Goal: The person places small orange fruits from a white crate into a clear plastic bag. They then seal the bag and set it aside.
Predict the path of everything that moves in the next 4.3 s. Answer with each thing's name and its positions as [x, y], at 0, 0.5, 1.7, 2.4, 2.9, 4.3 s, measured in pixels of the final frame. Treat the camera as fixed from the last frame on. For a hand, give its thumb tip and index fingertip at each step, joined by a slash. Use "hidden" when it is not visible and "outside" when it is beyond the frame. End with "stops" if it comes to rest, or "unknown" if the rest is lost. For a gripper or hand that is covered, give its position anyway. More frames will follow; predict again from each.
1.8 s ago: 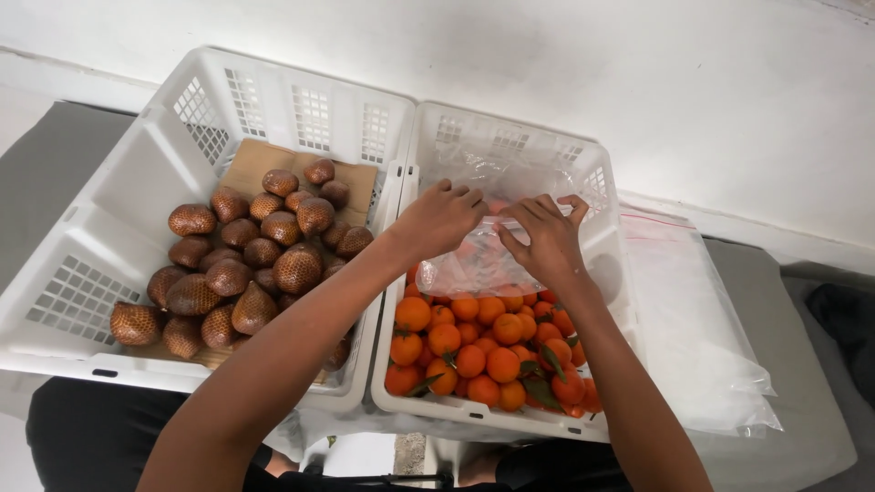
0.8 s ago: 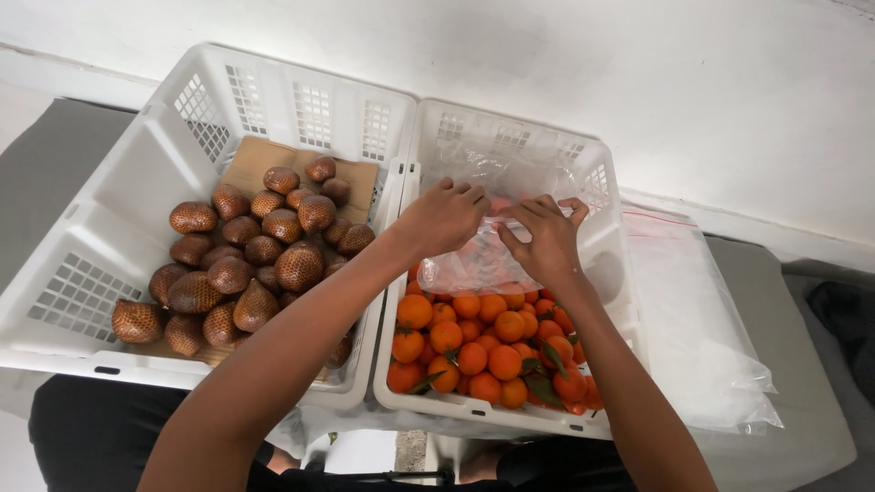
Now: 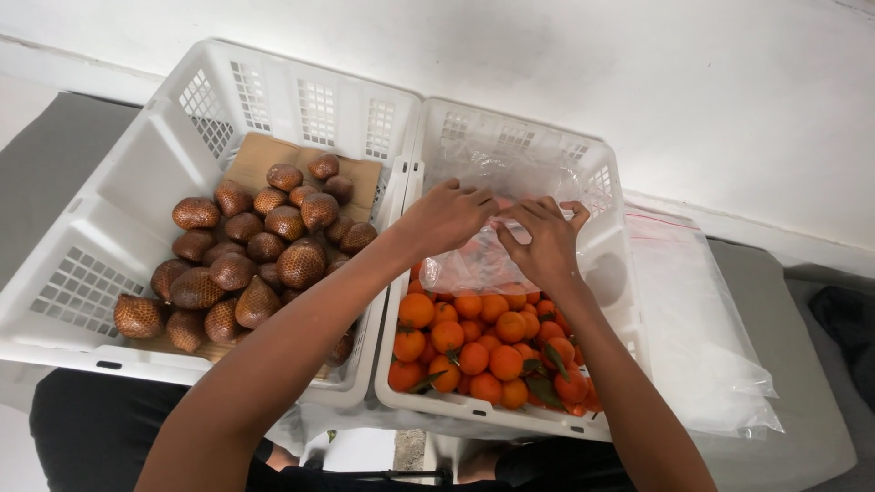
right hand: [497, 222]/[498, 219] [511, 220]/[515, 216] [508, 216]/[513, 214] [506, 218]/[508, 212] [504, 219]/[506, 214] [525, 209]/[528, 202]

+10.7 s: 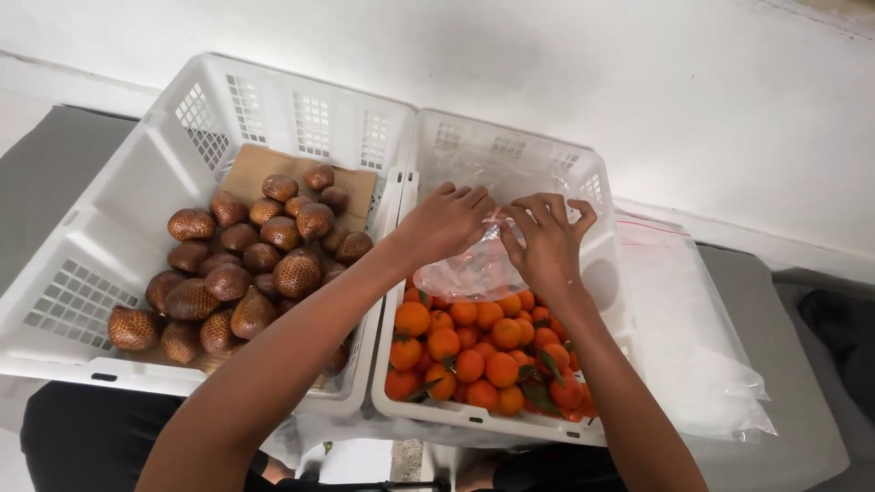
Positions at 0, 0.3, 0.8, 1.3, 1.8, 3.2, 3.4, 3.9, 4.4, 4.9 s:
left hand: [487, 220]/[486, 213] [481, 219]/[482, 215] [475, 211]/[480, 209] [477, 213]/[479, 214] [477, 210]/[480, 214] [467, 208]/[471, 209] [470, 215]/[474, 213] [473, 207]/[474, 206] [472, 226]/[482, 221] [428, 198]/[443, 187]
right hand: [506, 220]/[506, 214] [495, 220]/[502, 214] [511, 214]/[510, 207] [521, 214]/[513, 212] [509, 215]/[507, 211] [513, 214]/[508, 211] [489, 226]/[494, 216] [506, 221]/[511, 208] [497, 230]/[499, 223] [514, 224]/[514, 214]

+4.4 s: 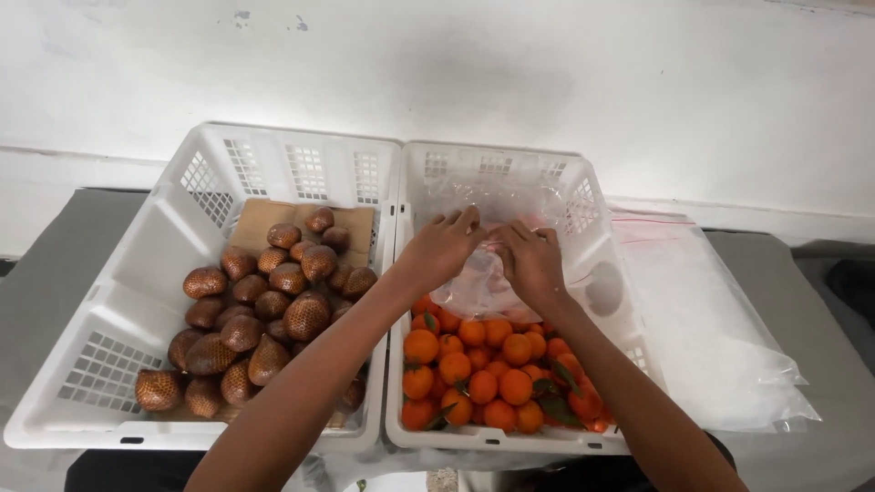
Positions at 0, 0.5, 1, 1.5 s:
left hand: [465, 247]/[474, 241] [420, 226]/[431, 214] [450, 237]/[461, 234] [469, 246]/[477, 229]
right hand: [492, 247]/[492, 240] [506, 240]/[505, 230] [491, 245]/[491, 234] [514, 237]/[512, 232]

